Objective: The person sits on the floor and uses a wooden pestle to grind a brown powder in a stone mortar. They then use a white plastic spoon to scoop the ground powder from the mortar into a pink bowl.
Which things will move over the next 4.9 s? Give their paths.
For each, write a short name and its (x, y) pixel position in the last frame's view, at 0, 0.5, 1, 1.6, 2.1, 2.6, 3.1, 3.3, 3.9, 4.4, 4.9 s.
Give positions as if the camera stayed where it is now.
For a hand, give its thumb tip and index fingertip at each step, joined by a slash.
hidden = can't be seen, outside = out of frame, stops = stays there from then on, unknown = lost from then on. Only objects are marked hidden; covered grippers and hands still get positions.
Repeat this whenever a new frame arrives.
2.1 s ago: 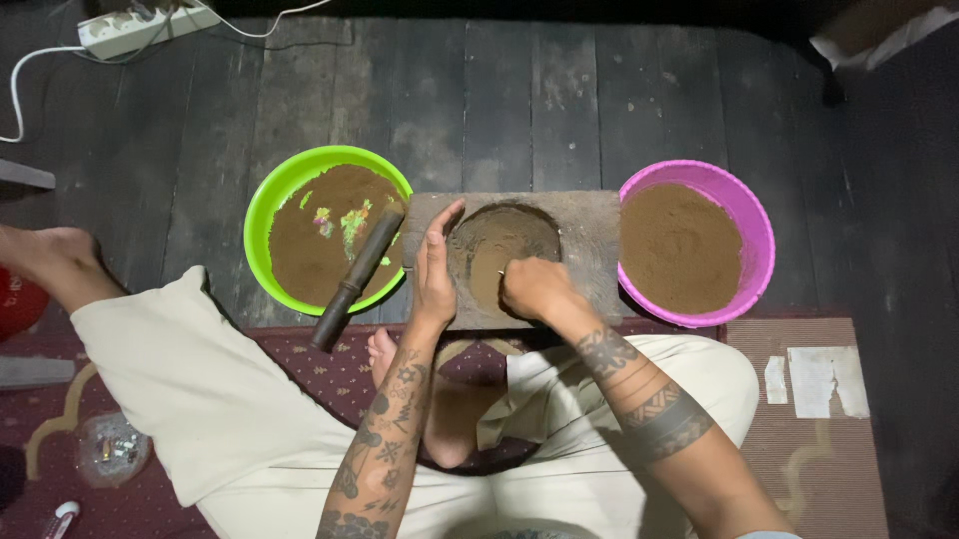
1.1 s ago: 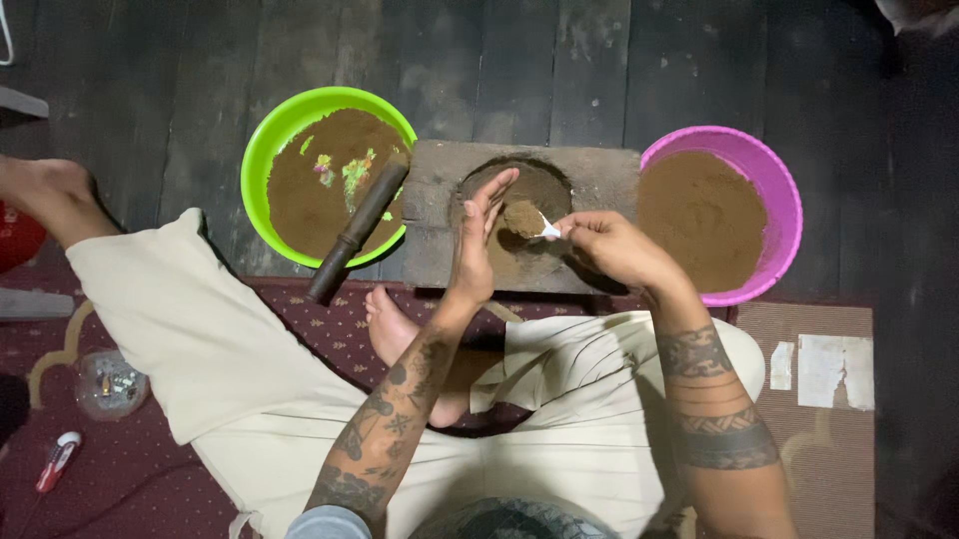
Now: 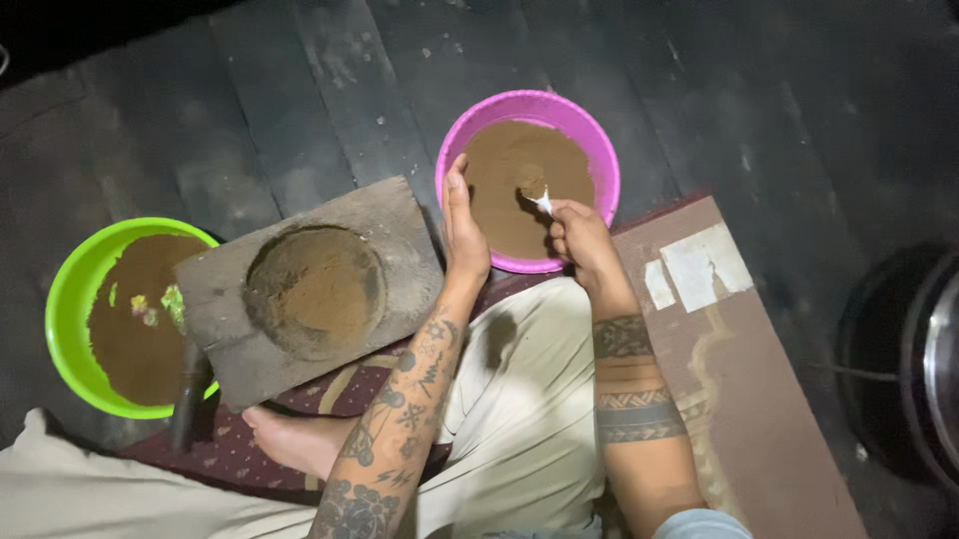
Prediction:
white plastic spoon: (542, 202) (561, 181) (426, 225) (352, 282) (341, 304) (325, 290) (335, 282) (340, 284) (390, 255) (486, 195) (545, 183)
left hand: (453, 178)/(464, 152) (454, 178)/(472, 161) (234, 294)/(242, 236) (196, 322)/(211, 266) (194, 323)/(215, 268) (190, 326)/(217, 267) (206, 324)/(238, 262) (213, 323)/(246, 262) (290, 274)/(313, 218) (418, 201)/(432, 155) (509, 210)/(493, 161)
right hand: (557, 210)/(545, 204) (568, 207)/(572, 186) (460, 250)/(446, 222) (374, 283)/(389, 286) (350, 309)/(370, 302) (339, 292)/(343, 292) (353, 283)/(350, 282) (361, 285)/(355, 288) (412, 259)/(404, 258) (507, 212)/(492, 203) (549, 202)/(546, 195)

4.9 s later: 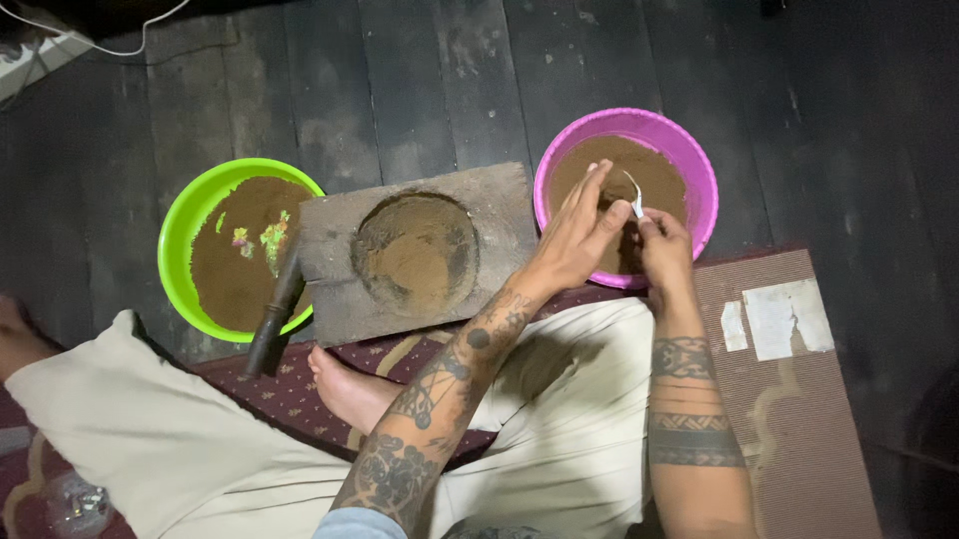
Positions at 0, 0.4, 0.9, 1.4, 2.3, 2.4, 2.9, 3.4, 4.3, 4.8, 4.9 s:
white plastic spoon: (637, 201) (600, 215) (612, 218) (643, 212) (594, 177) (504, 197) (406, 264) (381, 260) (418, 259) (422, 251) (423, 265)
left hand: (628, 210)/(611, 164) (599, 191)/(591, 162) (587, 190)/(588, 166) (587, 183)/(592, 159) (311, 237)/(326, 195) (305, 236)/(324, 192) (271, 242)/(312, 200) (277, 244)/(315, 201) (283, 246)/(321, 204) stops
right hand: (637, 220)/(634, 213) (613, 231)/(610, 226) (630, 230)/(621, 232) (654, 230)/(651, 225) (602, 211)/(605, 196) (524, 227)/(521, 204) (420, 291)/(423, 279) (399, 283)/(396, 269) (434, 281)/(444, 278) (444, 262)/(453, 268) (442, 270)/(454, 279)

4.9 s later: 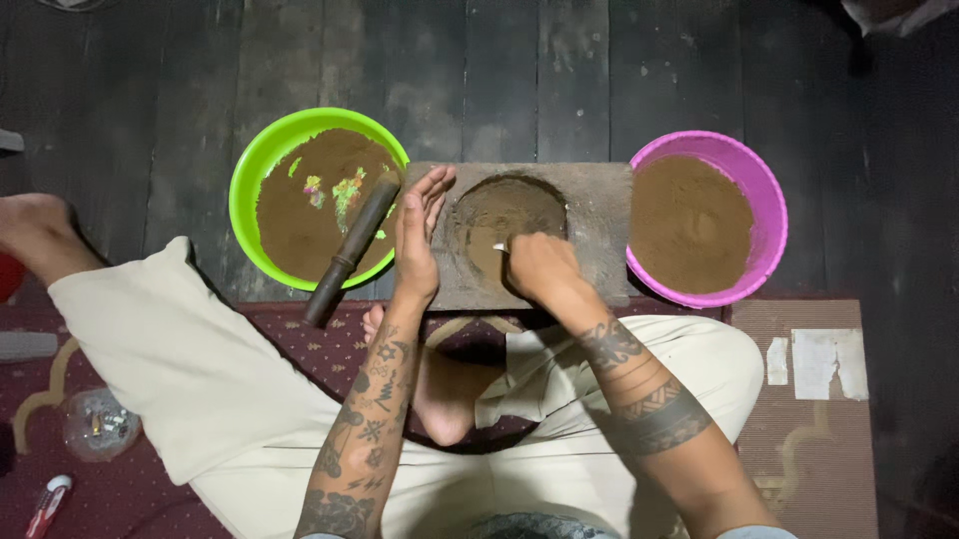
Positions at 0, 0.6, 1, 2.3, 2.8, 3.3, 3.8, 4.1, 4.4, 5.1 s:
white plastic spoon: (501, 247) (500, 250) (498, 256) (723, 246) (717, 244) (689, 241) (690, 224) (564, 216) (512, 219) (497, 246)
left hand: (409, 199)/(443, 168) (442, 212)/(478, 188) (441, 208)/(479, 186) (724, 232)/(700, 197) (685, 252)/(663, 217) (713, 251)/(693, 215) (639, 258)/(646, 190) (452, 211)/(461, 158) (427, 207)/(443, 167) (427, 210)/(450, 170)
right hand: (521, 255)/(526, 266) (516, 268)/(525, 276) (509, 256)/(510, 271) (728, 264)/(717, 258) (719, 261)/(709, 253) (688, 266)/(689, 250) (697, 256)/(700, 236) (588, 240)/(581, 225) (535, 240)/(535, 233) (520, 252)/(529, 263)

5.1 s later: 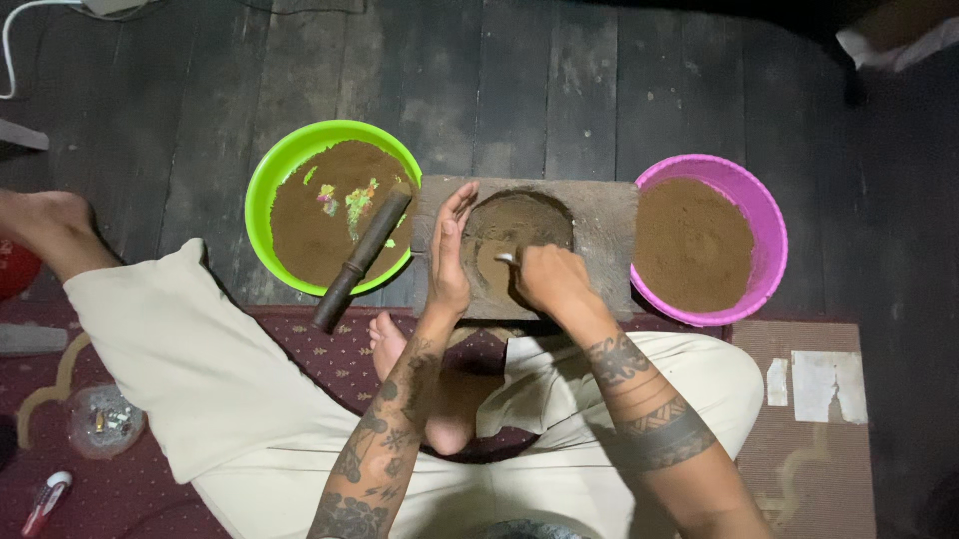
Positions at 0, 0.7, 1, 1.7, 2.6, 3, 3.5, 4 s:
white plastic spoon: (508, 259) (503, 267) (510, 262) (604, 239) (727, 276) (711, 224) (513, 250) (508, 244)
left hand: (448, 221)/(469, 185) (463, 224)/(495, 196) (466, 225)/(498, 197) (558, 221)/(585, 190) (753, 250)/(734, 219) (671, 255)/(668, 205) (443, 224)/(457, 189) (434, 224)/(456, 197)
right hand: (531, 266)/(538, 277) (517, 284)/(522, 288) (526, 259)/(526, 271) (634, 255)/(613, 259) (737, 295)/(734, 283) (717, 264)/(716, 236) (534, 273)/(531, 261) (537, 247)/(543, 258)

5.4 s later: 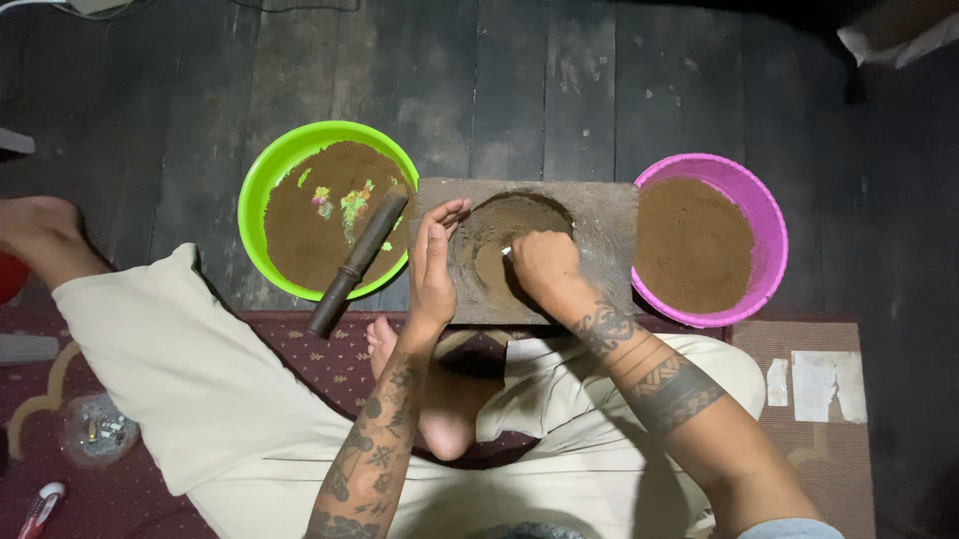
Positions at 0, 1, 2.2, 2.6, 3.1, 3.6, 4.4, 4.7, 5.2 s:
white plastic spoon: (506, 252) (505, 270) (635, 248) (721, 258) (712, 260) (688, 260) (701, 252) (694, 237) (529, 239)
left hand: (435, 226)/(462, 202) (435, 224)/(463, 203) (604, 221)/(614, 183) (732, 228)/(719, 196) (693, 207)/(692, 195) (677, 209)/(687, 198) (598, 239)/(615, 200) (464, 214)/(481, 179) (443, 215)/(461, 181)
right hand: (527, 258)/(533, 265) (529, 267)/(534, 277) (659, 262)/(651, 255) (736, 279)/(732, 271) (722, 276)/(719, 269) (699, 280)/(695, 271) (706, 274)/(708, 265) (695, 268)/(706, 250) (557, 251)/(552, 242)

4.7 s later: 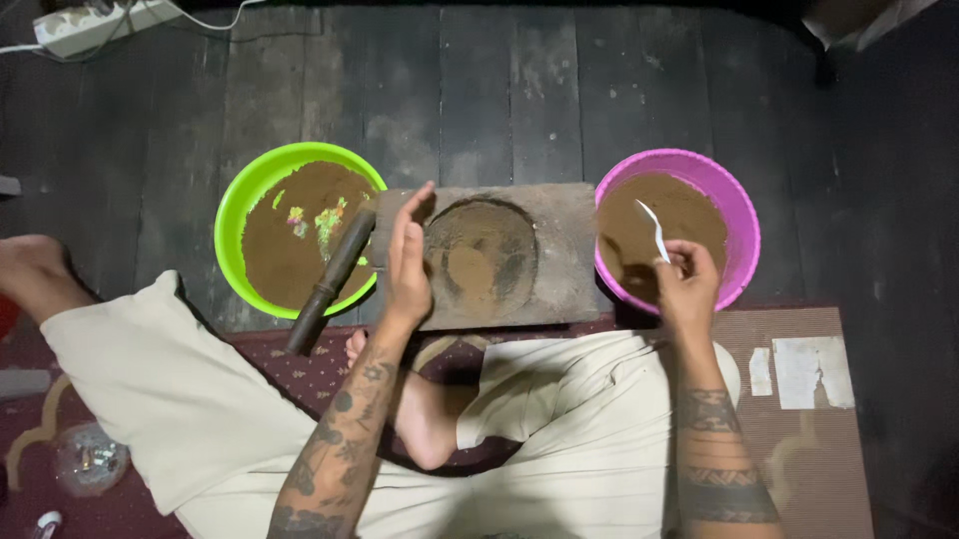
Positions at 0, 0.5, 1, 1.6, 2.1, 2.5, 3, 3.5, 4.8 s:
white plastic spoon: (656, 232) (488, 245) (487, 251) (488, 253) (487, 256) (485, 252) (485, 256) (460, 240) (473, 269)
left hand: (408, 226)/(428, 190) (390, 228)/(410, 193) (389, 224)/(411, 193) (391, 223)/(414, 190) (392, 225)/(414, 192) (394, 229)/(415, 196) (393, 229)/(417, 197) (393, 231)/(420, 200) (377, 288)/(402, 244)
right hand: (659, 262)/(668, 244) (515, 255)/(511, 247) (514, 261)/(509, 253) (511, 266)/(507, 257) (511, 268)/(507, 259) (507, 261)/(510, 256) (512, 242)/(519, 251) (492, 220)/(496, 221) (499, 269)/(496, 270)

